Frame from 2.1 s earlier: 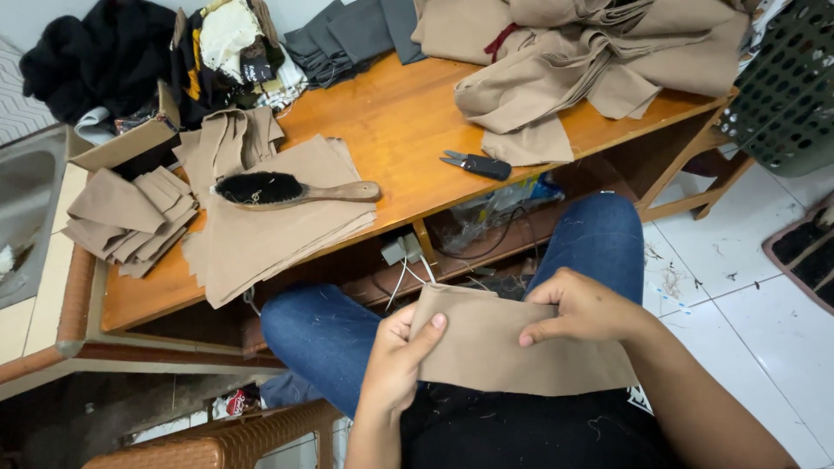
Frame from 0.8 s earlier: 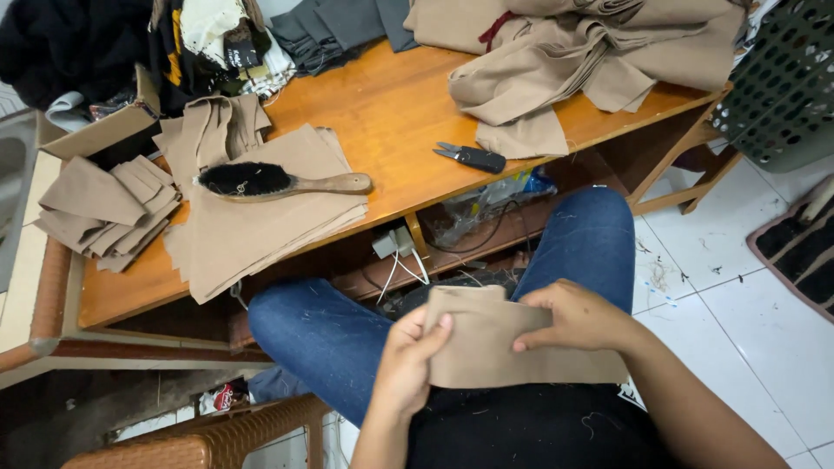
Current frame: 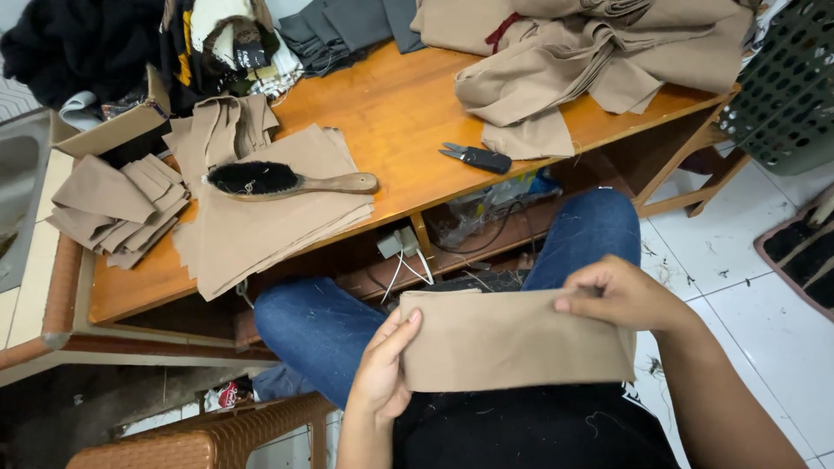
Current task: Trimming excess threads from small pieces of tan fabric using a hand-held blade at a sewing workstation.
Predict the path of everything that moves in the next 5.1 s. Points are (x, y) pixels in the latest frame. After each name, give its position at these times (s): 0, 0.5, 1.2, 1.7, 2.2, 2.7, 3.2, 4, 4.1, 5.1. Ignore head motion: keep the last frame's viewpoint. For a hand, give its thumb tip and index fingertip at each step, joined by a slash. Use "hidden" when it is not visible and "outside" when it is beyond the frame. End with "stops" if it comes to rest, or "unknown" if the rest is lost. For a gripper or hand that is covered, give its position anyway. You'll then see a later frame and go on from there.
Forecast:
long tan fabric strip: (511, 340) (485, 341) (474, 358) (482, 360) (488, 373) (482, 382) (487, 343) (512, 357) stops
left hand: (420, 314)/(434, 302) (468, 369)/(472, 327) (440, 320)/(468, 311) (431, 337)/(431, 324) (438, 328)/(455, 346) (407, 349)/(448, 344) (467, 381)/(430, 300) (474, 336)/(472, 289) (466, 334)/(475, 295) (503, 362)/(491, 310)
right hand: (556, 302)/(557, 312) (525, 339)/(478, 295) (498, 366)/(457, 315) (490, 318)/(527, 331) (484, 399)/(501, 360) (494, 393)/(496, 378) (504, 350)/(510, 325) (519, 345)/(521, 333) (527, 336)/(531, 343) (522, 324)/(528, 330)

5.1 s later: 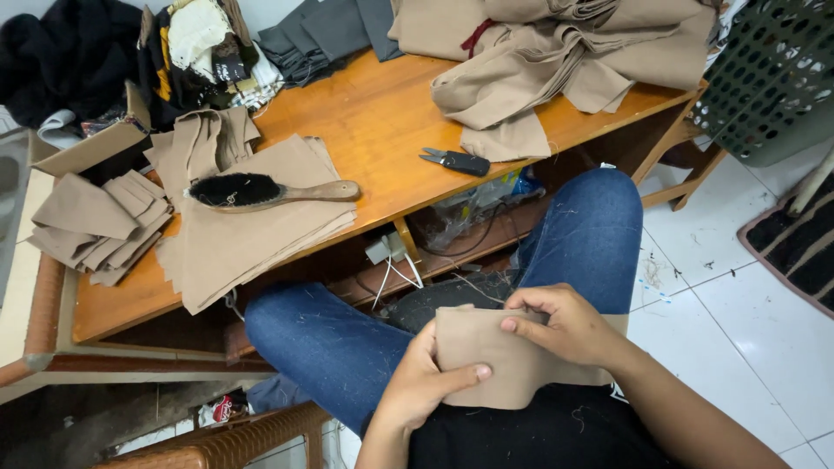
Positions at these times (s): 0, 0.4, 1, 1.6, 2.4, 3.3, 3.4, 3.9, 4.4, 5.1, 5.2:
long tan fabric strip: (495, 354) (504, 349) (463, 363) (459, 373) (484, 335) (497, 358) (496, 359) (500, 359) (499, 363) (496, 374) (501, 376)
left hand: (483, 361)/(473, 310) (463, 348)/(472, 318) (394, 304)/(436, 329) (371, 327)/(419, 350) (506, 385)/(456, 300) (437, 336)/(457, 342) (437, 334)/(461, 338) (439, 336)/(468, 335) (432, 320)/(448, 330) (451, 345)/(461, 329) (473, 377)/(479, 333)
right hand: (501, 323)/(508, 328) (508, 308)/(513, 316) (458, 380)/(483, 360) (459, 395)/(520, 380) (472, 341)/(524, 352) (518, 339)/(522, 350) (515, 336)/(522, 347) (519, 331)/(507, 296) (492, 343)/(490, 321) (483, 354)/(483, 329) (490, 350)/(487, 326)

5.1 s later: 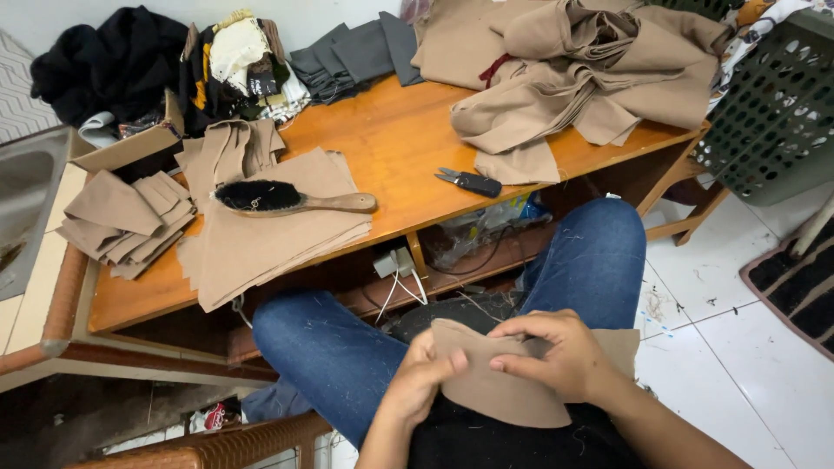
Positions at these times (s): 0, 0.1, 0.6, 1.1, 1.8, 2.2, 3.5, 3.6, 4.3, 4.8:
long tan fabric strip: (502, 384) (507, 388) (512, 377) (491, 387) (408, 387) (397, 391) (385, 403) (386, 404) (413, 380) (400, 341)
left hand: (460, 353)/(469, 340) (480, 386)/(486, 345) (487, 387)/(491, 350) (460, 394)/(467, 357) (357, 395)/(360, 353) (353, 399)/(361, 358) (328, 421)/(339, 374) (330, 422)/(339, 384) (285, 361)/(294, 325) (298, 324)/(281, 315)
right hand: (491, 364)/(491, 340) (497, 360)/(495, 337) (560, 294)/(550, 244) (515, 382)/(521, 377) (576, 281)/(557, 246) (439, 366)/(411, 326) (451, 368)/(419, 317) (439, 381)/(402, 329) (485, 358)/(487, 360) (524, 360)/(516, 358)

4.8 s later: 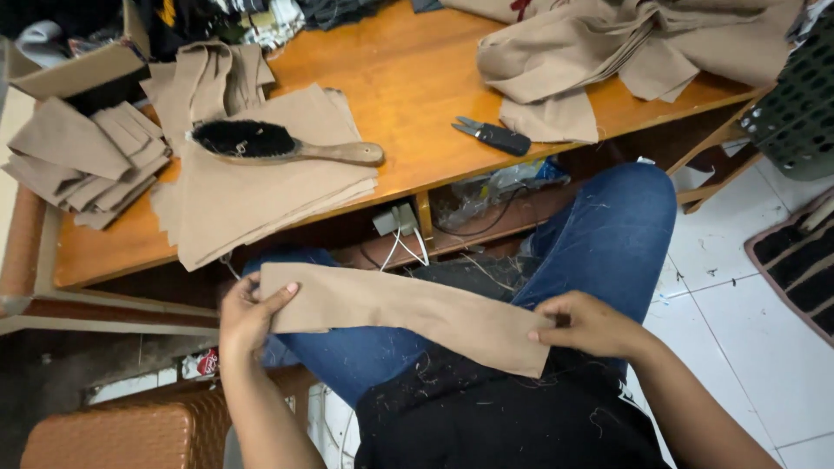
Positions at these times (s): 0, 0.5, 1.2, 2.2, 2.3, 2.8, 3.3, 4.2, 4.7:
long tan fabric strip: (407, 310) (415, 318) (405, 319) (379, 311) stops
left hand: (295, 286)/(275, 275) (294, 298)/(234, 273) (403, 315)/(412, 307) (409, 310)/(397, 297) (409, 312)/(400, 299) (411, 310)/(412, 321) (411, 313)/(400, 299) (413, 312)/(412, 307) (414, 315)/(402, 299)
right hand: (539, 337)/(531, 335) (541, 316)/(532, 313) (528, 315)/(533, 322) (407, 290)/(403, 291) (408, 290)/(403, 290) (412, 271)/(410, 272) (406, 284)/(404, 286) (416, 270)/(423, 283) (404, 286)/(403, 297)

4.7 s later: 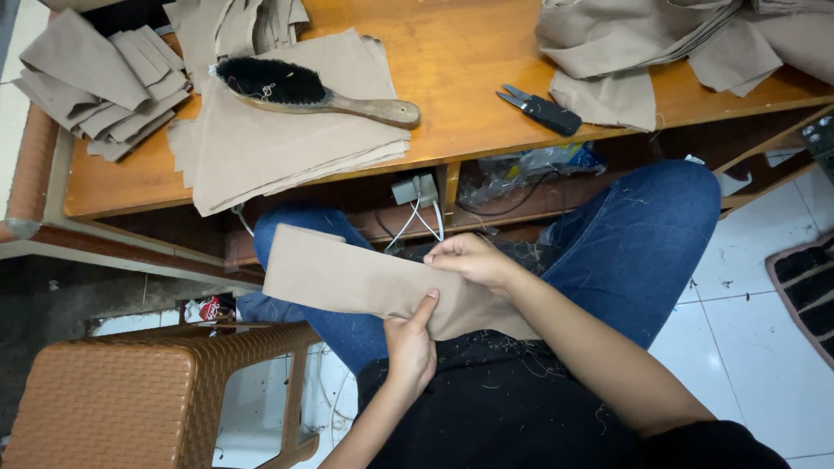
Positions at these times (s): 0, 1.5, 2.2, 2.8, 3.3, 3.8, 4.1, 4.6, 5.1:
long tan fabric strip: (399, 287) (391, 281) stops
black thread snips: (542, 111) (465, 277) (447, 267) (439, 271) (439, 267) (441, 266) (440, 267) (445, 265) (447, 271)
left hand: (433, 290)/(420, 272) (443, 271)/(430, 265) (439, 268)/(427, 264) (442, 271)/(428, 265) (442, 273)/(426, 268) (443, 272)/(430, 270) (443, 273)/(431, 271) (437, 268)/(427, 268) (445, 273)/(425, 265)
right hand: (424, 259)/(421, 270) (456, 255)/(459, 279) (452, 261)/(464, 274) (446, 267)/(456, 276) (446, 264)/(459, 278) (450, 261)/(462, 282) (449, 261)/(461, 282) (455, 257)/(465, 283) (452, 262)/(468, 282)

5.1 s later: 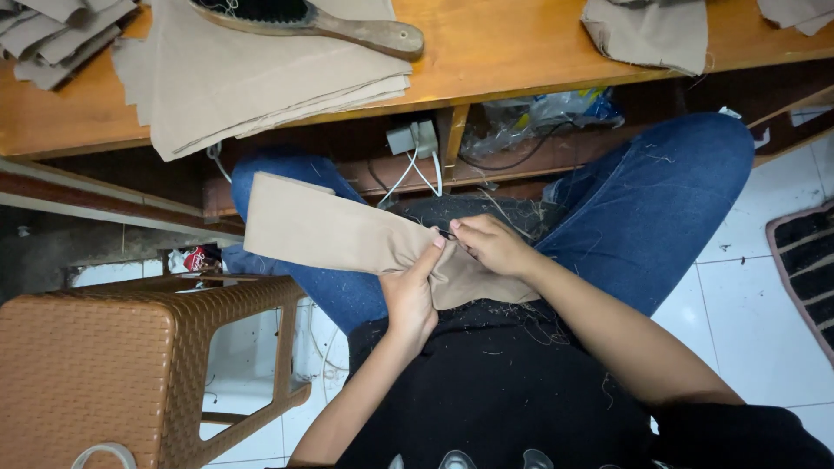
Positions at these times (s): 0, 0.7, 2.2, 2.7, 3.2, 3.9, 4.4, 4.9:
black thread snips: (447, 234) (449, 238) (437, 223) stops
left hand: (447, 238)/(424, 228) (447, 242)/(410, 231) (429, 231)/(401, 222) stops
right hand: (454, 225)/(470, 247) (454, 233)/(469, 255) (447, 217)/(459, 242) (446, 217)/(449, 240) (443, 220)/(440, 240) (445, 219)/(459, 245) stops

